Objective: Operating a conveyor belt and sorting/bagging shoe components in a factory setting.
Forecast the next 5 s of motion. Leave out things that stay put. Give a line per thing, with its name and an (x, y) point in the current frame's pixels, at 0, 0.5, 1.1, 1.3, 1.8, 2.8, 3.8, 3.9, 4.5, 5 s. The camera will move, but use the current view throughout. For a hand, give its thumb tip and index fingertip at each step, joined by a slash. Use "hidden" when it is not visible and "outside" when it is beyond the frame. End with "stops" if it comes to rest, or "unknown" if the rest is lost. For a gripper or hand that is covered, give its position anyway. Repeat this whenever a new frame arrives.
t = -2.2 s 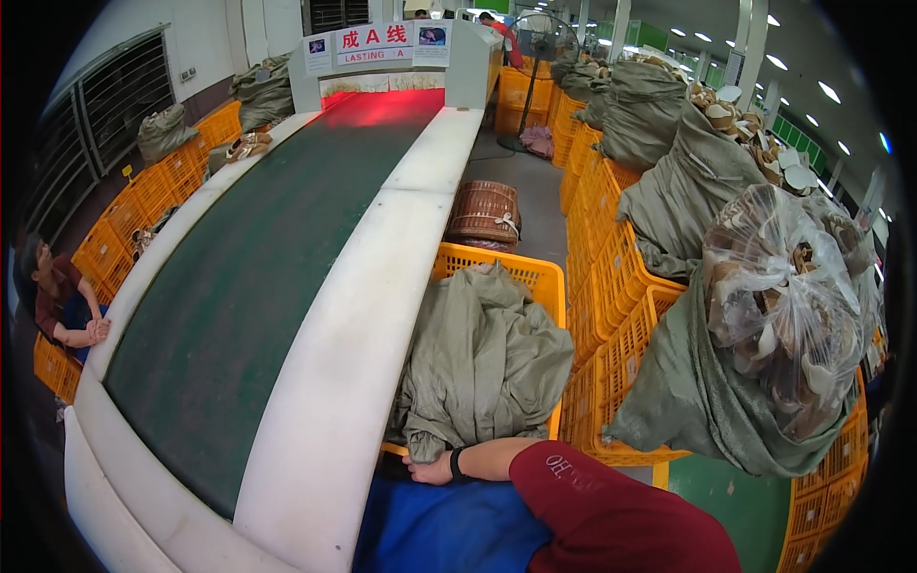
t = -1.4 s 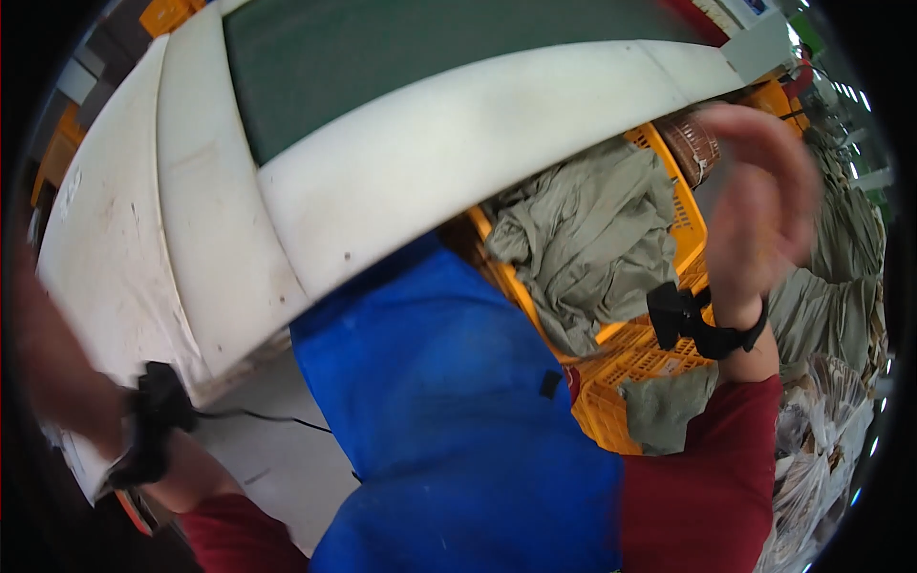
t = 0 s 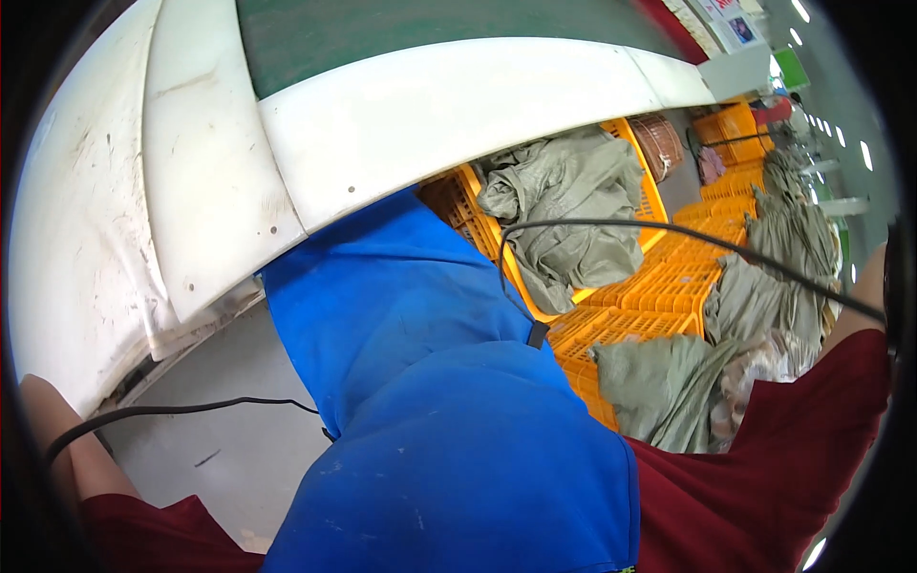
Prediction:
right hand: (849, 116)/(831, 96) (768, 136)/(764, 119) (563, 276)/(568, 242) (520, 286)/(524, 254) (519, 269)/(520, 258) (432, 117)/(440, 106) (440, 119)/(447, 104) stops

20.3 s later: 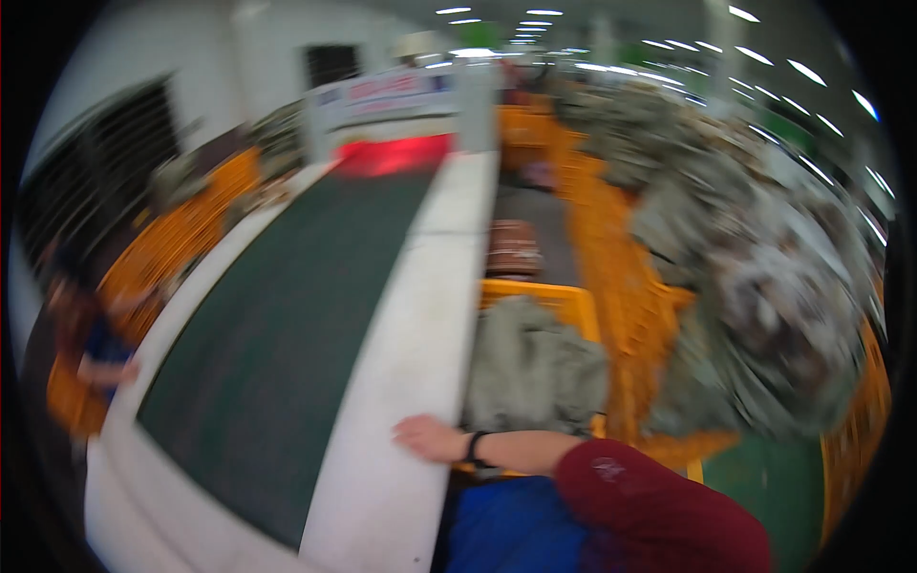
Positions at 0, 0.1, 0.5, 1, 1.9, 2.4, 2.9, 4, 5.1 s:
clear plastic bag of shoe uppers: (781, 315) (781, 315) (781, 315) (785, 295) (781, 293) (562, 423) (534, 413) (614, 420) (614, 420)
brown and white shoe upper: hidden hidden hidden hidden hidden (804, 332) (785, 319) (696, 292) (487, 400)
left hand: outside outside (248, 539)/(232, 531) (273, 505)/(257, 493) (369, 559)/(354, 542) (546, 446)/(543, 416) (472, 471)/(476, 458) (632, 381)/(548, 268) (594, 439)/(533, 371)
right hand: (413, 448)/(399, 441) (427, 445)/(415, 433) (797, 307)/(804, 290) (827, 333)/(834, 320) (804, 196)/(802, 192) (621, 303)/(608, 297) (779, 329)/(779, 325) (672, 261)/(674, 274) (565, 366)/(535, 368)

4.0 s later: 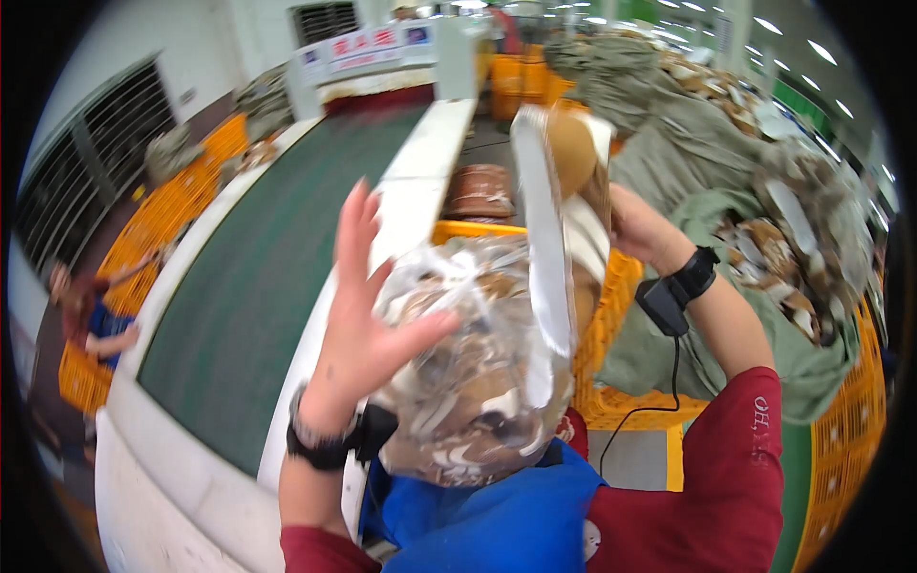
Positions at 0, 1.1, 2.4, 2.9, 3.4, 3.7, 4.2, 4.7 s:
clear plastic bag of shoe uppers: (470, 361) (470, 361) (452, 365) (460, 362) (694, 206) (755, 263) (742, 260) (743, 273)
brown and white shoe upper: (562, 222) (399, 338) (197, 310) (197, 310) (197, 310) (197, 310) hidden hidden
left hand: (447, 317)/(354, 201) (397, 372)/(377, 302) (368, 404)/(388, 397) (377, 447)/(407, 444) (590, 316)/(605, 310) (579, 362)/(584, 328) (269, 460)/(266, 425) outside
right hand: (585, 195)/(586, 210) (437, 302)/(402, 302) (501, 350)/(483, 316) (470, 308)/(457, 305) (777, 85)/(764, 77) (804, 236)/(801, 233) (783, 215)/(786, 205) (441, 363)/(425, 350)

